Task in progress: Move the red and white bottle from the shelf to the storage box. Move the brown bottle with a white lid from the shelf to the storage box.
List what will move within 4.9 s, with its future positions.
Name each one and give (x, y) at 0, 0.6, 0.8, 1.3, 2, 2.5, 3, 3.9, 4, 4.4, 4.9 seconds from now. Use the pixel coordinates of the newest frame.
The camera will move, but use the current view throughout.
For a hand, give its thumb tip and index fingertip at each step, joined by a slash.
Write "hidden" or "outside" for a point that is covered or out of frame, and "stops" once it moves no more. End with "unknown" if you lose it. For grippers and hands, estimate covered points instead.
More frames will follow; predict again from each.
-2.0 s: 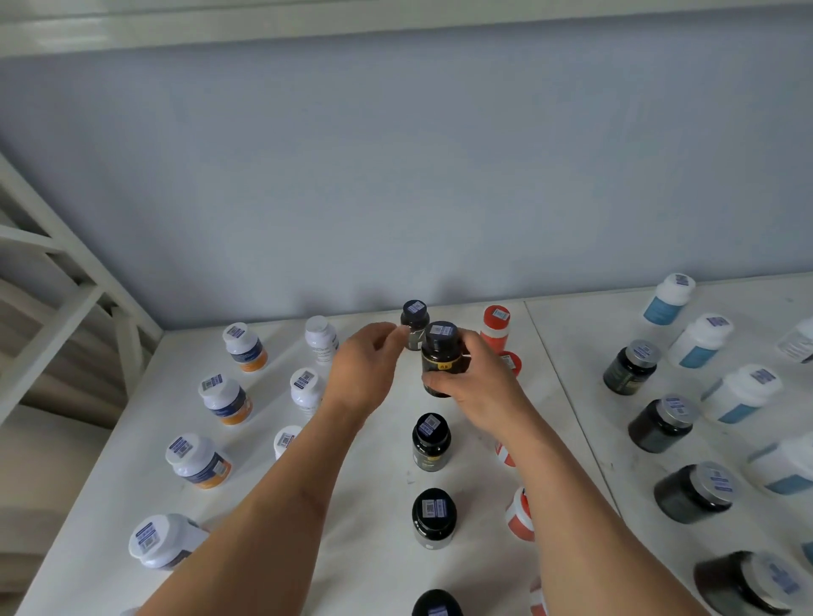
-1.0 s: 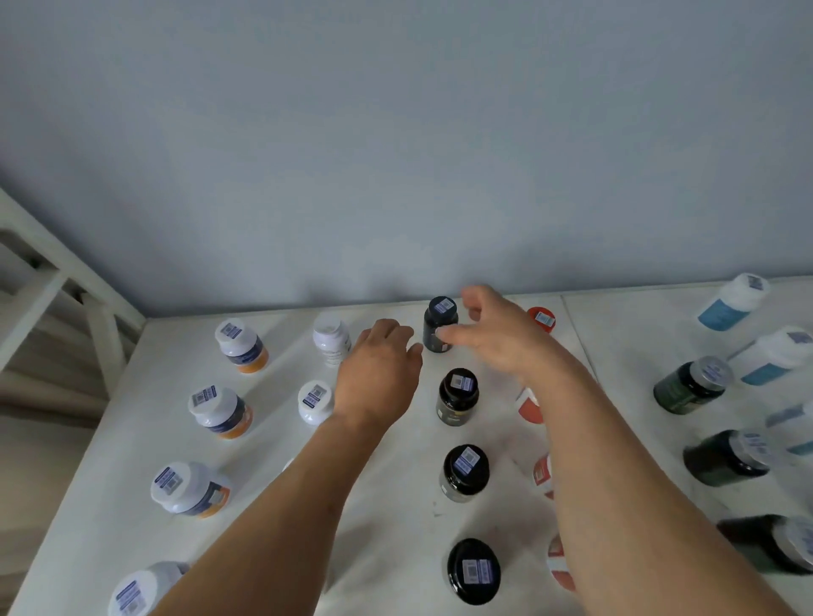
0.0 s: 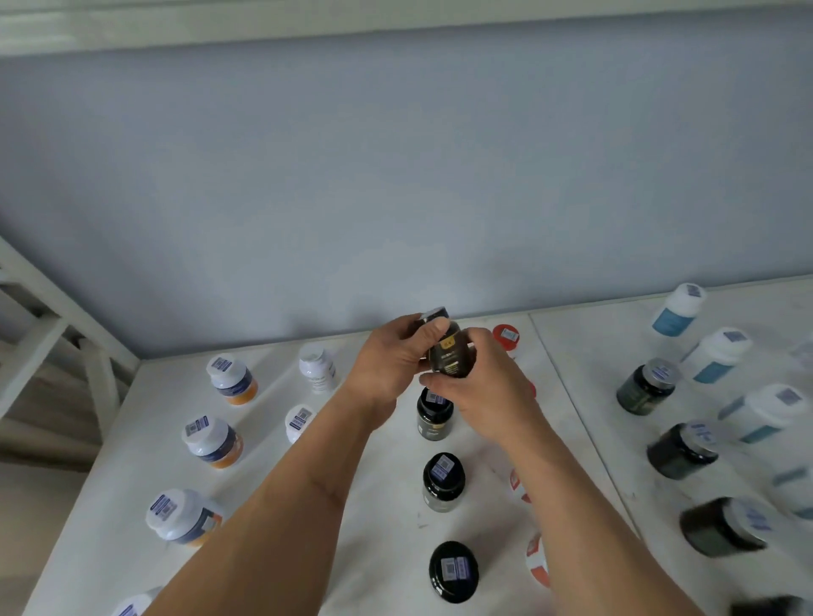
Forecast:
black bottle with gold-trimmed label: (446, 345) (451, 352) (451, 353) (461, 364) outside hidden hidden outside outside hidden hidden
left hand: (442, 320)/(448, 327) (436, 326)/(450, 330) (434, 328)/(451, 334) (411, 353)/(400, 341) outside unknown
right hand: (420, 375)/(448, 347) (432, 380)/(465, 356) (426, 380)/(464, 352) (441, 390)/(455, 359) outside unknown

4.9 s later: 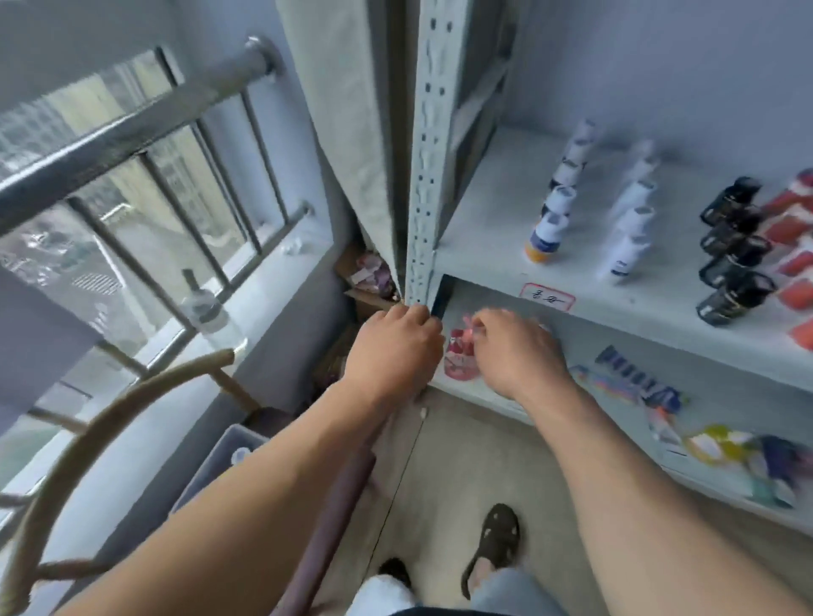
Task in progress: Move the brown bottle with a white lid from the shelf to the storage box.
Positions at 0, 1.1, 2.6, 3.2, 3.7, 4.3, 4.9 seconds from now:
white bottle with barcode cap: (624, 259) (625, 254) (657, 231) (628, 255) stops
white bottle with barcode cap: (631, 226) (631, 226) (631, 226) (631, 226) (634, 223) (658, 189) (673, 174)
left hand: (423, 347)/(415, 349) (647, 248)/(630, 232) (672, 209)/(672, 211) (632, 218)/(624, 213) (659, 189)/(641, 190) (685, 168)/(679, 166) (683, 145)/(681, 161)
right hand: (483, 331)/(473, 327) (615, 265)/(626, 254) (652, 234)/(667, 224) (605, 262)/(634, 245) (629, 231)/(635, 216) (658, 191)/(663, 185) (665, 170)/(685, 173)

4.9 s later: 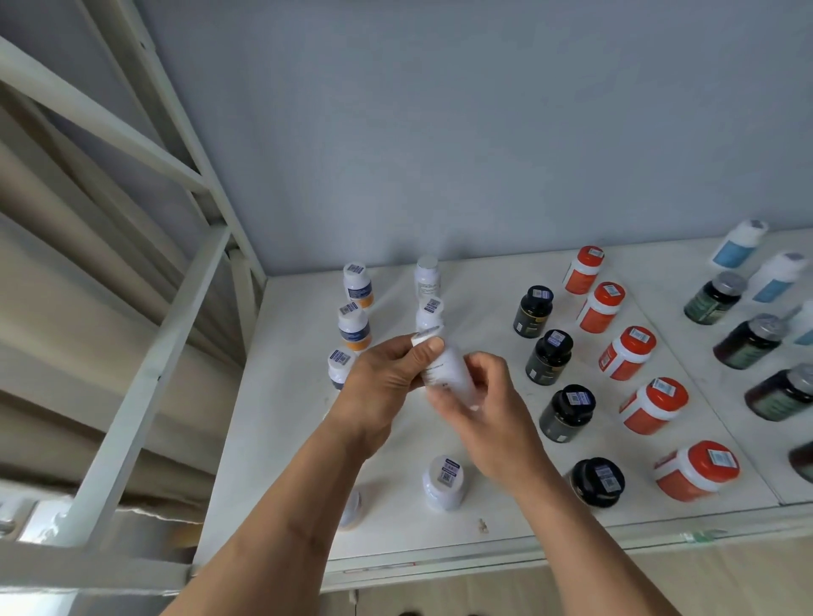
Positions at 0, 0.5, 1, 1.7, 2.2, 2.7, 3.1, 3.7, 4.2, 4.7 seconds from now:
white bottle with barcode cap: (446, 366) (440, 372) (437, 394) (439, 414) stops
white bottle with barcode cap: (433, 360) (433, 360) (433, 360) (433, 360) (435, 348) (438, 318) (441, 322) (435, 328) (437, 332) (437, 359)
left hand: (436, 342)/(447, 347) (431, 344)/(441, 345) (414, 355)/(406, 349) (417, 355)/(408, 341) (425, 316)/(424, 327) (440, 294)/(444, 307) (439, 290)/(447, 296) (427, 296)/(436, 298) (421, 288)/(420, 285) (412, 324)/(405, 324)
right hand: (429, 386)/(456, 368) (421, 394)/(450, 365) (424, 416)/(430, 384) (433, 366)/(454, 340) (422, 346)/(433, 345) (420, 335)/(442, 309) (431, 325)/(442, 317) (420, 331)/(437, 309) (423, 343)/(432, 308) (425, 378)/(430, 342)

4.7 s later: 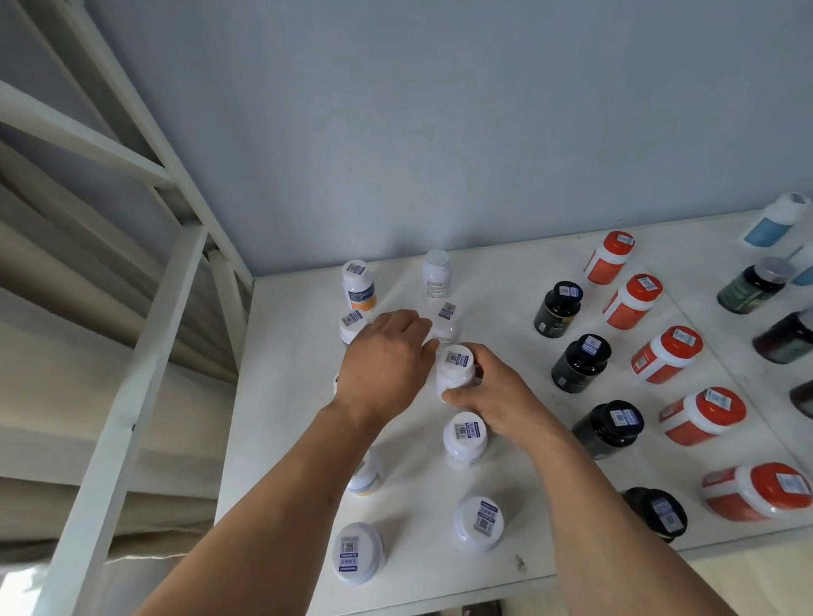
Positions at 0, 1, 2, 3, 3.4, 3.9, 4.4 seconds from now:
white bottle with barcode cap: (445, 323) (454, 309) (472, 296) (448, 329) stops
white bottle with plain cap: (437, 273) (437, 273) (437, 273) (437, 273) (437, 273) (443, 252) (454, 252)
left hand: (430, 338)/(419, 337) (463, 273)/(456, 281) (473, 261)/(459, 259) (429, 290)/(419, 293) (425, 259)/(417, 250) (440, 226)/(429, 231) (459, 225)/(461, 242)
right hand: (444, 395)/(447, 352) (437, 305)/(448, 298) (452, 313)/(484, 290) (443, 343)/(445, 307) (449, 272)/(459, 258) (429, 250)/(444, 245) (438, 271)/(461, 258)

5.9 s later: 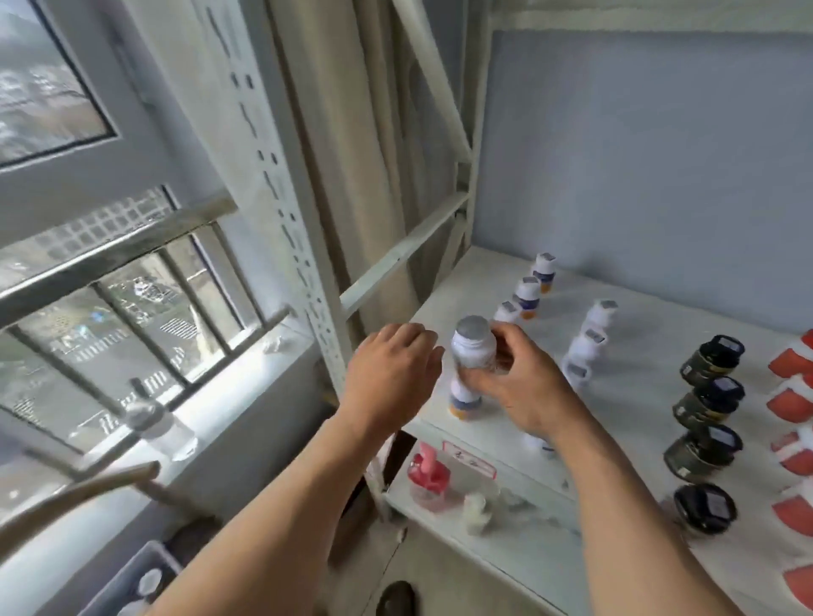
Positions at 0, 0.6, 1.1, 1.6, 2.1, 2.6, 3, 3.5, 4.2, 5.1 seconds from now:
white bottle with plain cap: (474, 351) (28, 602) outside outside outside outside hidden hidden hidden hidden
white bottle with blue and orange label: (464, 399) (464, 399) (464, 399) (464, 399) (464, 399) (464, 399) (464, 399) (476, 386) (474, 387) (466, 399)
left hand: (433, 353)/(426, 347) outside outside outside outside (233, 518)/(241, 519) (400, 413)/(402, 396) (466, 374)/(466, 358) (463, 350)/(478, 360) (454, 356)/(452, 347)
right hand: (455, 373)/(470, 333) outside/(62, 555) outside outside outside/(139, 597) (266, 507)/(278, 495) (438, 420)/(457, 413) (441, 384)/(455, 383) (443, 389)/(476, 380) (439, 409)/(461, 382)

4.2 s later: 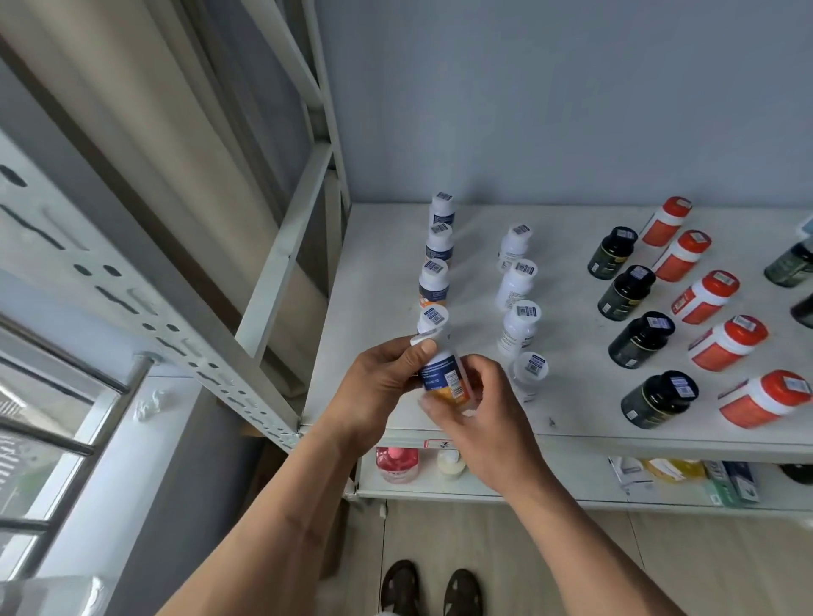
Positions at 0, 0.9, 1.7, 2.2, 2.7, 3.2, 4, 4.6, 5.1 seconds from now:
white bottle with blue and orange label: (441, 368) (433, 383) stops
white bottle with blue and orange label: (433, 321) (433, 321) (433, 329) (446, 303) (451, 289) (440, 296) (430, 335) stops
white bottle with blue and orange label: (433, 282) (433, 282) (433, 282) (433, 282) (433, 282) (433, 282) (433, 282) (438, 266) (445, 269)
left hand: (432, 343)/(445, 344) (417, 350)/(405, 337) (402, 308)/(402, 308) (447, 271)/(450, 278) (448, 261)/(451, 266) (448, 272)/(451, 271) (411, 284)/(404, 282) (432, 240)/(430, 238) (447, 229)/(447, 228)
right hand: (424, 395)/(452, 367) (417, 410)/(427, 370) (416, 345)/(424, 318) (437, 321)/(442, 315) (430, 313)/(458, 294) (426, 313)/(438, 281) (427, 313)/(441, 285) (417, 269)/(436, 269) (432, 265)/(447, 257)

